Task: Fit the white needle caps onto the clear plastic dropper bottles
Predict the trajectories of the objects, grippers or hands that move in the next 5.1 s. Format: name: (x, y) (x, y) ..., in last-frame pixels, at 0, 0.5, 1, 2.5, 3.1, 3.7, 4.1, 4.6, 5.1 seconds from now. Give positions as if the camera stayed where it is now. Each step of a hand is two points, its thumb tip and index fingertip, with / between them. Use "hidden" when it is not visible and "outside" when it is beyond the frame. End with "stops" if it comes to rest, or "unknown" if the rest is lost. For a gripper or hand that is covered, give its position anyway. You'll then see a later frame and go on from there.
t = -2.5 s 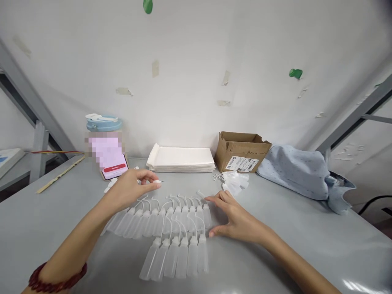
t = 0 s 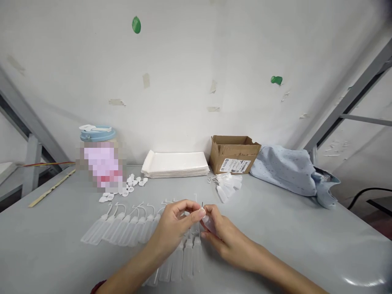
clear plastic dropper bottle: (209, 225) (211, 221) (211, 224) (211, 230) (214, 227) (211, 232) (211, 228) (214, 230) (212, 232)
white needle cap: (202, 212) (204, 216) (203, 223) (202, 225) (205, 223) (202, 228) (204, 223) (206, 225) (204, 227)
left hand: (205, 208)/(205, 214) (207, 215)/(207, 219) (208, 223)/(205, 226) (206, 227)/(205, 233) (203, 221)/(209, 234) (198, 212)/(202, 222) (205, 221)/(200, 238) (208, 224)/(205, 238) (207, 231)/(204, 228)
right hand: (205, 233)/(200, 222) (207, 224)/(203, 222) (216, 220)/(204, 219) (205, 234)/(204, 237) (201, 229)/(202, 236) (203, 234)/(209, 240) (204, 232)/(201, 234) (205, 233)/(205, 234) (205, 232)/(207, 237)

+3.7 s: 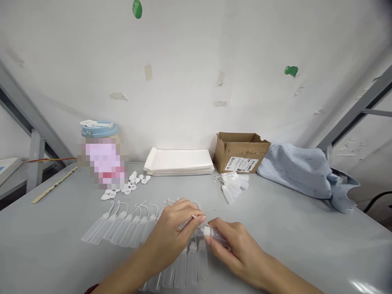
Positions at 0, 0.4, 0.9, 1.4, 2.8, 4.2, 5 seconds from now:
left hand: (202, 214)/(207, 225) (210, 224)/(205, 242) (214, 227)/(210, 243) (213, 236)/(209, 231) (211, 226)/(212, 240) (208, 230)/(210, 233) (212, 230)/(207, 252)
right hand: (208, 238)/(215, 244) (209, 236)/(206, 237) (210, 237)/(210, 237) (210, 236)/(212, 240) (211, 236)/(213, 241) (210, 234)/(210, 235) (206, 241)/(205, 226)

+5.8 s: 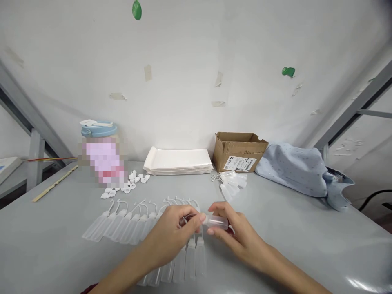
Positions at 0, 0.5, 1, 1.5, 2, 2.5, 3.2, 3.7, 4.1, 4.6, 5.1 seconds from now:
clear plastic dropper bottle: (217, 222) (216, 213) (226, 193) (224, 194) (223, 198) stops
clear plastic dropper bottle: (200, 258) (200, 258) (200, 258) (200, 258) (200, 258) (203, 258) (212, 236) (212, 231) (214, 227) (217, 226) (217, 228)
white needle cap: (205, 220) (208, 215) (222, 185) (219, 188) (219, 191) stops
white needle cap: hidden hidden hidden hidden (143, 172) (148, 177) (203, 215) (204, 211) (204, 213) (209, 221) (209, 222)
left hand: (205, 216)/(201, 235) (207, 218)/(208, 222) (129, 175)/(132, 172) (134, 177)/(138, 180) (142, 174)/(146, 175) (148, 175)/(148, 175) (201, 214)/(202, 213) (204, 209)/(204, 209) (204, 213)/(207, 216) (207, 223)/(211, 223) (208, 220)/(211, 222)
right hand: (209, 230)/(208, 215) (220, 200)/(217, 213) (225, 190)/(220, 182) (224, 193)/(223, 180) (206, 268)/(205, 244) (199, 287)/(203, 245) (212, 252)/(209, 219) (213, 248)/(205, 215) (216, 242)/(206, 216) (214, 230)/(207, 218) (212, 229)/(208, 221)

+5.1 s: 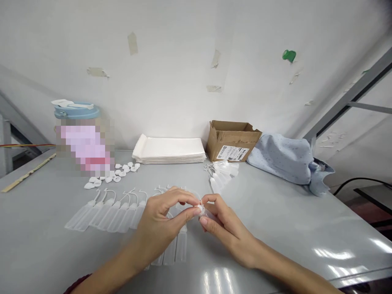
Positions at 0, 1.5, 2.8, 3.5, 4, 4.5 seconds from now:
clear plastic dropper bottle: (208, 215) (208, 215) (208, 215) (207, 207) stops
left hand: (199, 207)/(202, 209) (201, 210)/(198, 225) (195, 213)/(203, 220) (194, 201)/(192, 217) (195, 206)/(195, 218) (193, 209)/(200, 215)
right hand: (203, 216)/(199, 208) (202, 221)/(198, 214) (201, 218)/(206, 213) (206, 211)/(202, 204) (204, 205)/(201, 206) (207, 200)/(207, 214)

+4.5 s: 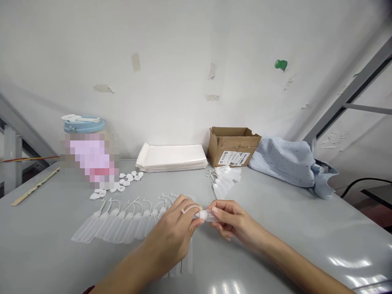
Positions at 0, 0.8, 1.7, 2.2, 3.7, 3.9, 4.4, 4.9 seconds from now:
clear plastic dropper bottle: (211, 216) (209, 215) (208, 219) (228, 183) (226, 186) (224, 188) stops
white needle cap: (203, 215) (201, 214) (201, 218) (222, 176) (219, 180) (216, 182) stops
white needle cap: hidden hidden hidden hidden (122, 178) (123, 178) (146, 173) (161, 183)
left hand: (198, 216)/(205, 222) (201, 215)/(197, 227) (202, 220)/(193, 240) (124, 170)/(126, 168) (123, 176)/(122, 180) (124, 178)/(123, 181) (140, 169)/(142, 173) (158, 180)/(160, 186)
right hand: (211, 206)/(212, 221) (210, 213)/(203, 217) (209, 215)/(209, 232) (228, 183)/(225, 194) (226, 182)/(221, 179) (222, 185)/(217, 180) (186, 285)/(186, 236) (181, 292)/(187, 239)

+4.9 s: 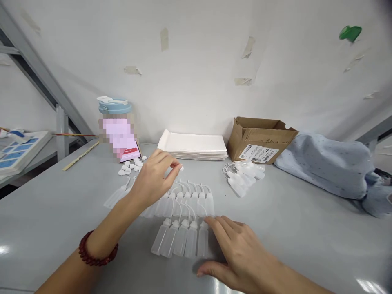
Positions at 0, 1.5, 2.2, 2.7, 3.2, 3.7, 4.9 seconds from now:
clear plastic dropper bottle: (203, 240) (223, 212) (231, 212) (232, 213) (232, 221) (233, 226) (235, 212)
white needle cap: (181, 168) (217, 201) (224, 205) (224, 209) (222, 217) (224, 223) (223, 210)
left hand: (178, 165)/(180, 171) (217, 192)/(214, 200) (224, 201)/(220, 207) (222, 211)/(226, 213) (223, 220)/(213, 240) (223, 225)/(216, 248) (222, 213)/(220, 222)
right hand: (195, 274)/(203, 226) (227, 226)/(217, 198) (223, 210)/(219, 213) (223, 211)/(222, 217) (221, 223)/(222, 225) (227, 226)/(230, 223) (235, 210)/(228, 216)

